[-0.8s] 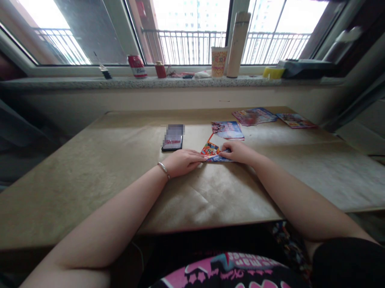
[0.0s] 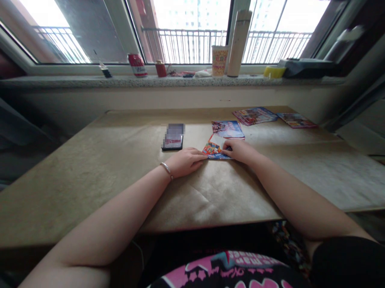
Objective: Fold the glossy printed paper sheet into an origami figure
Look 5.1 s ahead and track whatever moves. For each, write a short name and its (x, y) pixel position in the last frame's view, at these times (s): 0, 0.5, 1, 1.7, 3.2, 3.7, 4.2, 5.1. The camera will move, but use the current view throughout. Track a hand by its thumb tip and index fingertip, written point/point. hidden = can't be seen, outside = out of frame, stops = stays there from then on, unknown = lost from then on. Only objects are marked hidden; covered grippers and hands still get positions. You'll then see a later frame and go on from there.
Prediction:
left hand: (202, 163)/(209, 160) (204, 166)/(211, 159) (204, 163)/(208, 161) (204, 165)/(207, 161) (202, 160)/(200, 162) (199, 160)/(198, 162) (202, 164)/(208, 161) (205, 167)/(210, 158)
right hand: (221, 152)/(224, 152) (213, 156)/(216, 156) (216, 154)/(219, 155) (216, 153)/(219, 154) (211, 154)/(215, 155) (212, 155)/(214, 155) (211, 159)/(211, 157) (220, 152)/(214, 153)

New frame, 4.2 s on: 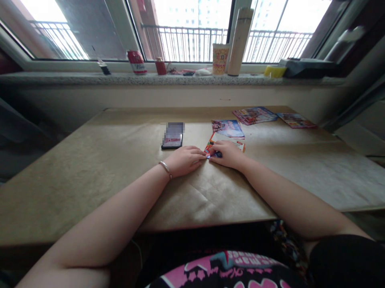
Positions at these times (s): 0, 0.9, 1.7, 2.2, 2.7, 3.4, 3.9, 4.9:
glossy printed origami sheet: (218, 143) (212, 142) stops
left hand: (201, 163)/(207, 160) (204, 166)/(210, 158) (206, 168)/(210, 157) stops
right hand: (210, 158)/(211, 156) (220, 151)/(214, 152) (221, 148)/(214, 150) (218, 154)/(212, 157) (225, 149)/(220, 150) (233, 143)/(228, 145) (234, 141)/(231, 143) (221, 147)/(218, 146)

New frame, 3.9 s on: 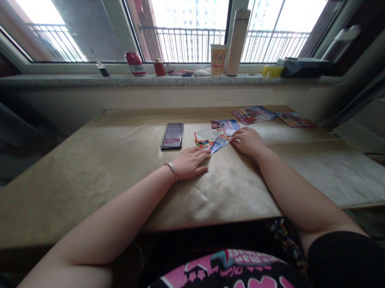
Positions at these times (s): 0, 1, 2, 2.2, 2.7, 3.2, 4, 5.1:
left hand: (208, 169)/(211, 157) (208, 168)/(212, 157) (203, 160)/(205, 160) (201, 160)/(203, 162) (202, 160)/(204, 158) (203, 158)/(206, 154) (201, 153)/(198, 155) (198, 152)/(195, 155)
right hand: (233, 141)/(231, 142) (221, 147)/(218, 146) (216, 155)/(210, 155) (216, 155)/(210, 156) (215, 155)/(210, 154) (212, 152)/(212, 151) (212, 152)/(211, 153) (229, 147)/(227, 147)

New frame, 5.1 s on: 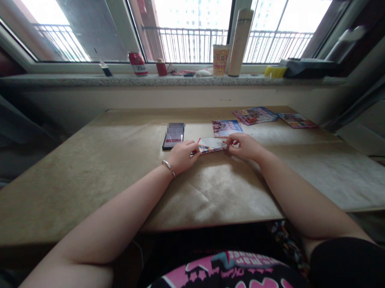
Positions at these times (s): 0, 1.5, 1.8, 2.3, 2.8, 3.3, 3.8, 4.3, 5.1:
left hand: (200, 153)/(196, 156) (201, 156)/(200, 157) (205, 156)/(203, 158) (203, 156)/(202, 157) (201, 157)/(200, 157) (200, 154)/(200, 155) (204, 161)/(210, 159) (204, 163)/(209, 163) (202, 162)/(206, 152)
right hand: (230, 148)/(228, 147) (215, 154)/(216, 155) (212, 157)/(212, 158) (219, 154)/(218, 155) (224, 152)/(224, 153) (226, 154)/(224, 155) (221, 155)/(221, 156) (224, 150)/(221, 151) (222, 152)/(218, 149)

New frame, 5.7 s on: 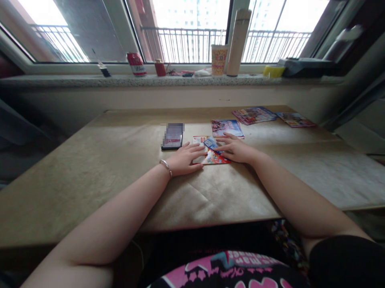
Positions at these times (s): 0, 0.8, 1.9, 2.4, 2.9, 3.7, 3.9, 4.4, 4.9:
left hand: (202, 166)/(208, 154) (205, 167)/(207, 162) (203, 156)/(199, 160) (201, 155)/(199, 158) (199, 153)/(197, 154) (201, 154)/(203, 154) (201, 155)/(203, 154) (201, 156)/(202, 155) (202, 156)/(204, 149)
right hand: (221, 154)/(214, 150) (221, 155)/(215, 153) (218, 161)/(215, 159) (218, 157)/(215, 157) stops

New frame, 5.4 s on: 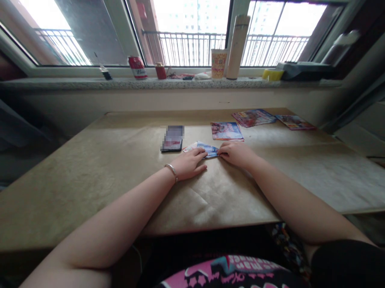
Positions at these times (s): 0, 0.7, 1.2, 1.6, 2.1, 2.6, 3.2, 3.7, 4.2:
left hand: (206, 167)/(209, 155) (209, 167)/(209, 154) (212, 169)/(212, 155) stops
right hand: (221, 155)/(217, 156) (223, 154)/(218, 156) (225, 153)/(220, 155) (227, 153)/(222, 155) (227, 153)/(221, 155) (229, 153)/(223, 156) (231, 154)/(225, 156) (232, 154)/(227, 156) (233, 154)/(228, 155)

